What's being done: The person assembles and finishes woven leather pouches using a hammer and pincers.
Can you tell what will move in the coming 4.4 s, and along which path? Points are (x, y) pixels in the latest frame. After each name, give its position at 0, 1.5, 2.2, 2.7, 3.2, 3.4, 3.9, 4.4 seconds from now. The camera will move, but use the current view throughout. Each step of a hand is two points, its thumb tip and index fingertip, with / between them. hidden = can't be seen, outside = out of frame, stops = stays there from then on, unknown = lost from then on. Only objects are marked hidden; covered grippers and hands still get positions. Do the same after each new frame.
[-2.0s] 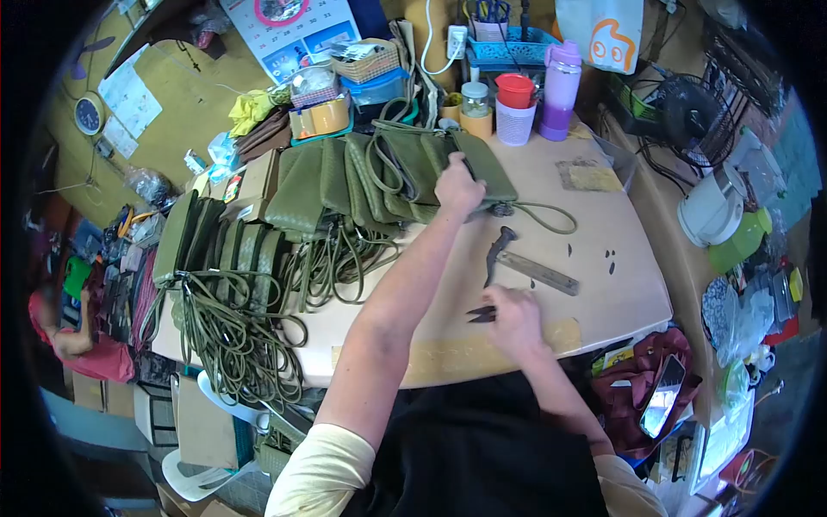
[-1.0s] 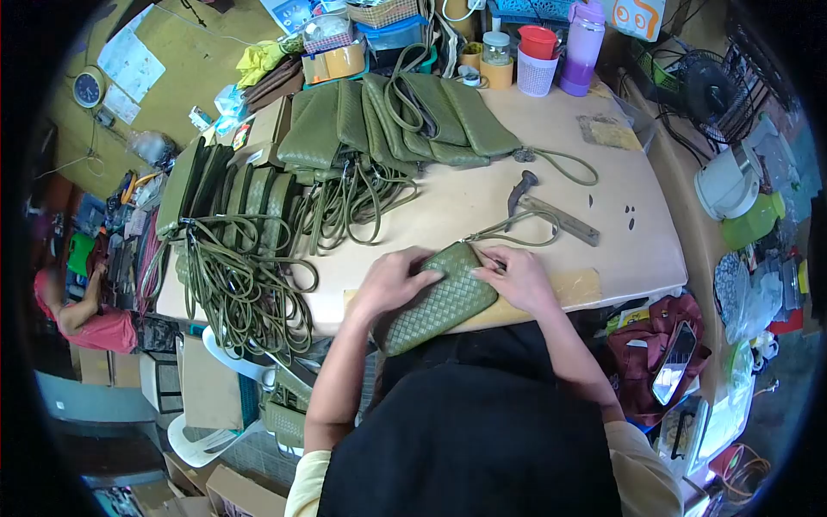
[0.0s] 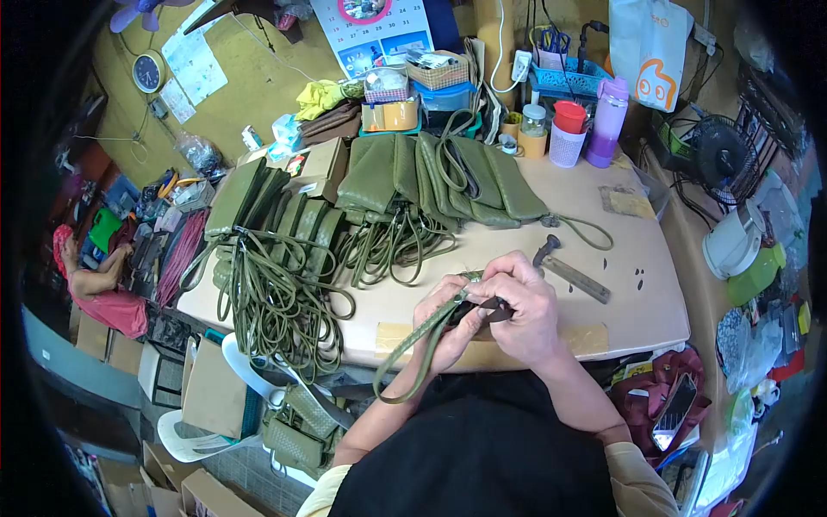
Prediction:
olive green woven leather pouch with wrist strap: (473, 304) (475, 297) (474, 289) (476, 291) (474, 297) (485, 311) (405, 302) (437, 316)
black thread snips: (492, 309) (503, 286) (485, 292) (470, 299) (498, 298) (500, 307) (506, 301) (498, 321)
left hand: (486, 311)/(485, 299) (437, 281)/(433, 284) (441, 285)/(440, 288) (431, 282)/(433, 288) (432, 306)/(433, 301) (446, 317)/(438, 292) (482, 317)/(474, 272) (484, 355)/(474, 296)
right hand: (478, 303)/(479, 293) (481, 295)/(487, 257) (482, 304)/(483, 265) (472, 308)/(476, 286) (468, 297)/(487, 280) (466, 309)/(480, 276) (486, 304)/(463, 288) (497, 324)/(493, 304)

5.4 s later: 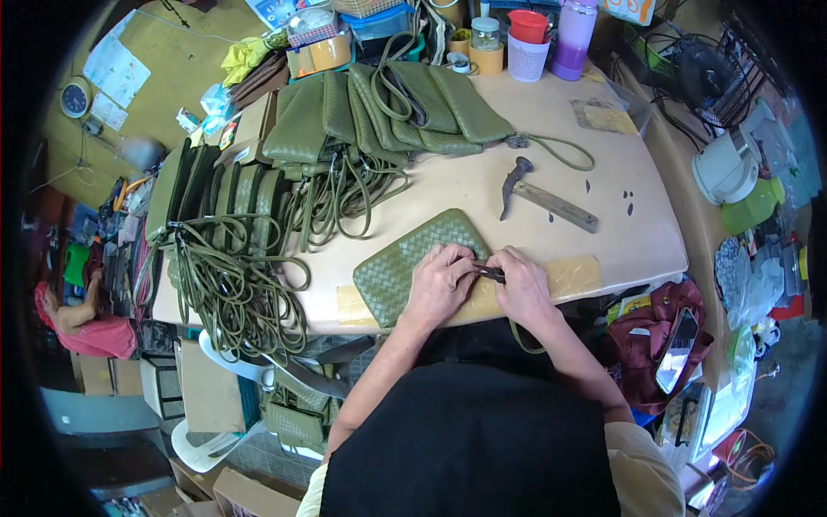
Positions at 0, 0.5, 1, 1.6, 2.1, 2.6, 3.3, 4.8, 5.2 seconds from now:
olive green woven leather pouch with wrist strap: (416, 266) (421, 264) (419, 265) (420, 264) (421, 263) (424, 256) (439, 282) (454, 326) (453, 320)
black thread snips: (491, 273) (513, 261) (495, 280) (497, 267) (500, 276) (515, 265) (480, 296) (483, 249) (485, 246)
left hand: (471, 273)/(474, 268) (466, 265)/(466, 261) (472, 274)/(482, 260) (464, 262)/(460, 260) (465, 285)/(461, 250) (473, 292)/(465, 252) (420, 265)/(449, 212) (455, 274)/(452, 262) (429, 257)/(424, 263)
right hand: (503, 277)/(495, 266) (507, 273)/(513, 244) (493, 283)/(492, 272) (496, 276)/(502, 256) (489, 282)/(500, 256) (482, 275)/(477, 255) (462, 293)/(470, 271) (453, 265)/(453, 268) (460, 265)/(469, 241)

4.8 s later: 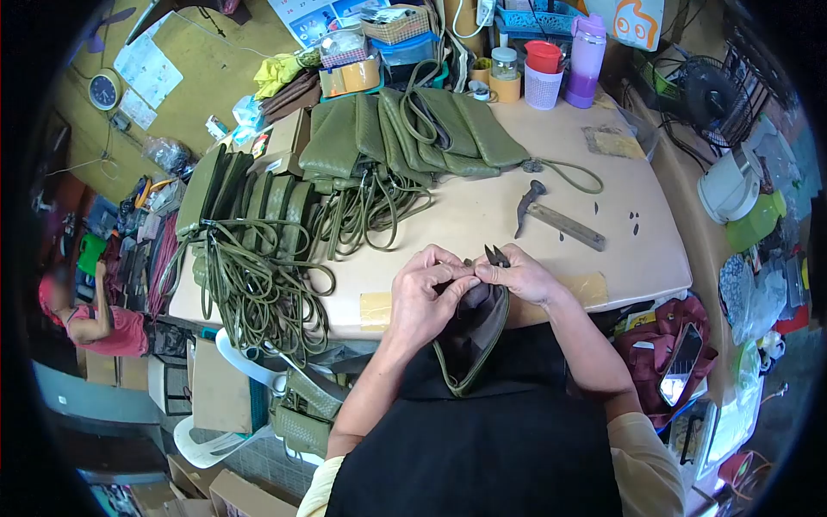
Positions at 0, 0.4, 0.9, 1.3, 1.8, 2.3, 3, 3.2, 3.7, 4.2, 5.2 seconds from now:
black thread snips: (499, 261) (500, 258) (489, 278) (502, 272) (501, 260) (496, 262) (496, 259) (488, 264) (462, 281) (499, 264) (505, 265)
left hand: (473, 281)/(471, 270) (450, 266)/(445, 272) (461, 266)/(453, 272) (427, 266)/(428, 264) (447, 297)/(454, 281) (445, 278)/(445, 282) (438, 291)/(435, 287) (425, 277)/(428, 283) (423, 274)/(424, 281) (389, 289)/(388, 292) (383, 306)/(393, 298)
right hand: (471, 274)/(471, 278) (478, 274)/(486, 254) (494, 291)/(495, 273) (483, 288)/(488, 281) (481, 268)/(482, 268) (473, 274)/(476, 275) (475, 269)/(478, 271) (466, 275)/(475, 265) (463, 292)/(466, 275) (481, 266)/(496, 242) (475, 290)/(482, 256)

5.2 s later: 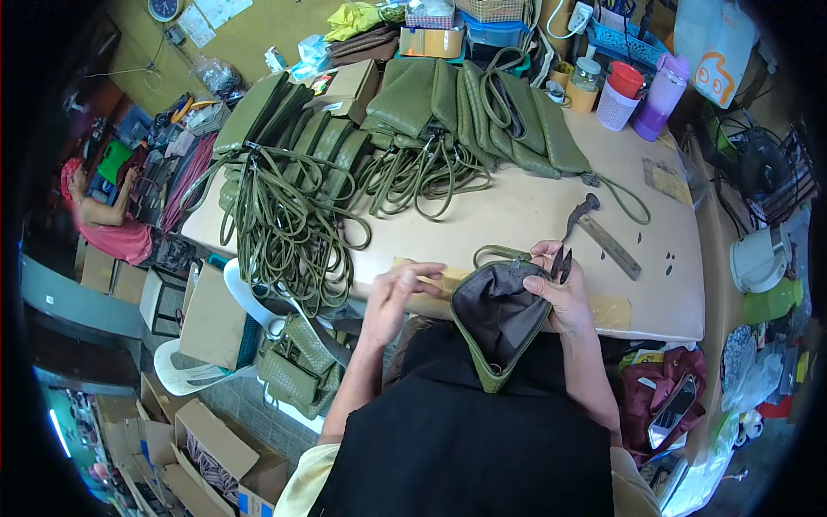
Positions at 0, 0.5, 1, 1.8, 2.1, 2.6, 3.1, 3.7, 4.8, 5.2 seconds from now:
olive green woven leather pouch with wrist strap: (499, 321) (504, 308) (490, 314) (476, 314) (475, 319) (487, 328) (517, 293) (498, 336) (492, 308) (501, 270)
black thread snips: (561, 266) (563, 267) (545, 261) (539, 207) stops
left hand: (427, 275)/(437, 269) (428, 253)/(433, 265) (473, 270)/(480, 263) (432, 261)/(421, 286) (440, 276)/(435, 291) (478, 286)/(462, 293) (469, 296)/(465, 296) (485, 285)/(483, 290) (497, 285)/(487, 274) (430, 272)/(419, 247)
right hand: (523, 283)/(536, 252) (527, 276)/(541, 255) (513, 279)/(520, 262) (518, 273)/(531, 275) (514, 299)/(525, 287) (499, 292)/(515, 298) (607, 247)/(589, 261) (496, 295)/(500, 293) (521, 284)/(542, 263) (563, 276)/(573, 268)

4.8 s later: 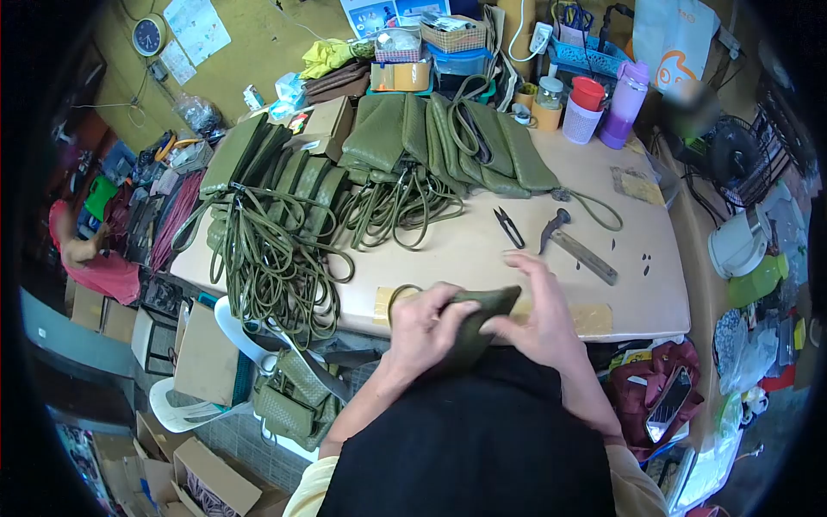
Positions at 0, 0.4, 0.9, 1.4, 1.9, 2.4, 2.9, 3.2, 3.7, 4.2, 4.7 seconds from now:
olive green woven leather pouch with wrist strap: (470, 326) (477, 290) (475, 293) (446, 282) (448, 271) (449, 269) (449, 271) (451, 272) (452, 272) (456, 276) (467, 274)
black thread snips: (509, 227) (509, 227) (509, 227) (509, 227) (509, 227) (504, 222) (524, 285) (521, 283) (513, 278) (517, 238) (509, 238)
left hand: (473, 304)/(463, 294) (410, 298)/(398, 275) (412, 296)/(403, 265) (499, 306)/(500, 277) (500, 294)/(488, 274) (512, 279)/(499, 268) (478, 276)/(478, 282) (481, 269)/(480, 278) (490, 277)/(483, 281) (491, 310)/(481, 317) (452, 330)/(447, 315)
right hand: (495, 301)/(513, 279) (536, 289)/(545, 281) (546, 283)/(549, 265) (514, 274)/(519, 278) (538, 273)/(538, 285) (502, 223)/(511, 218) (516, 292)/(517, 277) (518, 294)/(524, 274) (514, 290)/(522, 275) (526, 256)/(524, 226) (509, 281)/(508, 263)

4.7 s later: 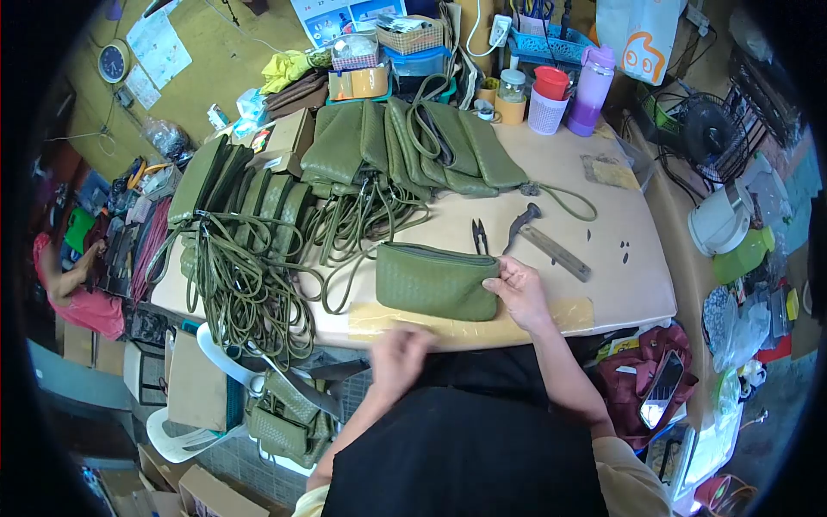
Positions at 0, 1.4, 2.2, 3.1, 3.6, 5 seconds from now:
olive green woven leather pouch with wrist strap: (437, 282) (456, 312) (447, 313) (438, 328) (451, 343) (445, 313)
hammer with wooden handle: (547, 246) (547, 246) (547, 246) (547, 246) (547, 246) (544, 288)
left hand: (427, 339)/(422, 324) (390, 303)/(394, 295) (352, 285)/(368, 288) (378, 318)/(374, 295) (399, 346)/(370, 318) (489, 345)/(494, 308)
right hand: (481, 285)/(478, 266) (533, 279)/(549, 261) (528, 289)/(513, 269) (504, 283)/(504, 272) (493, 320)/(504, 307) (538, 297)/(545, 283)

